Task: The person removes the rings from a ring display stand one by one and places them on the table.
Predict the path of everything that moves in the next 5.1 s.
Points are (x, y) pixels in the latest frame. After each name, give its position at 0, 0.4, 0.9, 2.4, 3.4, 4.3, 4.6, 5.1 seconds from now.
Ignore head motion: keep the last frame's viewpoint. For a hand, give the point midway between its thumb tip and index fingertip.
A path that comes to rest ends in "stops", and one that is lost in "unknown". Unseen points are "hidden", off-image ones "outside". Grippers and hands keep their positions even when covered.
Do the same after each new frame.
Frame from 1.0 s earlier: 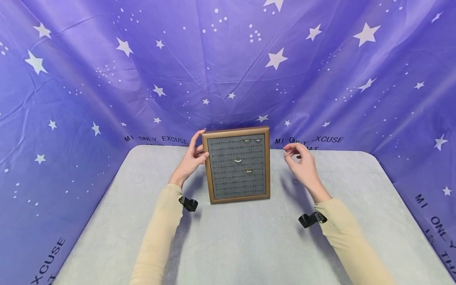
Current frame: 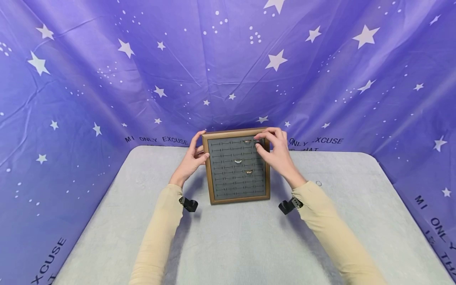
thin gold ring: (247, 142) (247, 142) (246, 143) (259, 142) (275, 154) (291, 165) (294, 173) (301, 177)
right hand: (259, 142) (253, 142) (250, 143) (264, 145) (281, 155) (296, 166) (299, 174) (306, 180)

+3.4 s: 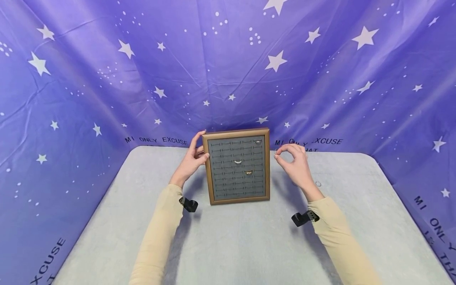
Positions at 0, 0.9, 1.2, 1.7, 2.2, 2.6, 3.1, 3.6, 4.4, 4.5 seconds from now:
thin gold ring: (275, 154) (290, 165) (294, 173) (300, 177) (304, 183) (304, 186) (298, 192) stops
right hand: (280, 155) (295, 166) (299, 175) (306, 180) (309, 184) (310, 186) (303, 192) (301, 193) (299, 182) (298, 178)

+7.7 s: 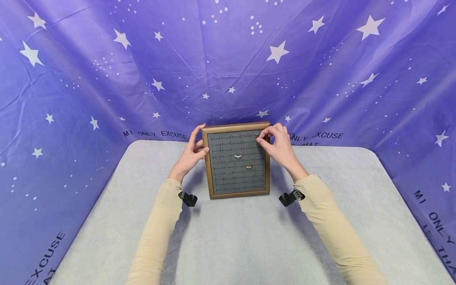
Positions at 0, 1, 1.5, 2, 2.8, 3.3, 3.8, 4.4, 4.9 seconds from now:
thin silver ring: (257, 139) (270, 144) (282, 151) (291, 161) (304, 175) (307, 185) (309, 188) stops
right hand: (263, 139) (275, 144) (287, 152) (298, 162) (310, 177) (313, 186) (315, 188) (314, 190) (312, 183)

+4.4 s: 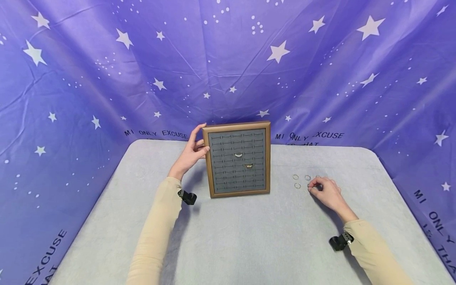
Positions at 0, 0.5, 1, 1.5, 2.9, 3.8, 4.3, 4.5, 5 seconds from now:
wide bright silver ring: (239, 155) (239, 155) (239, 155) (239, 155) (239, 155) (238, 157) (241, 158) (245, 158) (252, 157)
right hand: (314, 189) (312, 183) (298, 177) (282, 173) (244, 159) (242, 160) (245, 161) (250, 161) (257, 160)

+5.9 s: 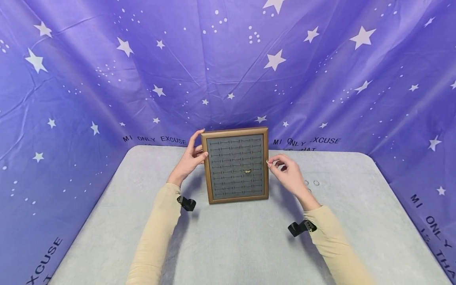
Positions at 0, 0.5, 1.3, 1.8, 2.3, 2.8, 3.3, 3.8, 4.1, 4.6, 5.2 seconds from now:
wide bright silver ring: (269, 162) (277, 166) (292, 177) (305, 179) (311, 182) (316, 187) (317, 189) (318, 191) (319, 191) hidden hidden
right hand: (273, 165) (281, 169) (296, 179) (309, 181) (316, 184) (320, 188) (324, 191) (325, 193) (325, 194) (318, 187) (298, 184)

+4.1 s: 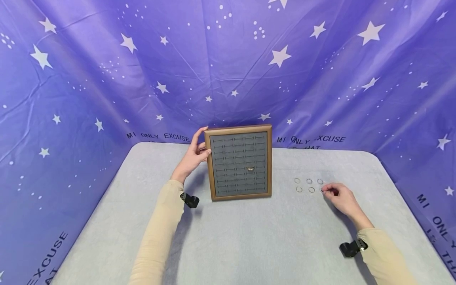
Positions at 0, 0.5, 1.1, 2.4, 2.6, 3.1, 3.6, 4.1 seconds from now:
right hand: (329, 193) (322, 186) (302, 183) (263, 172) (258, 170) (255, 171) stops

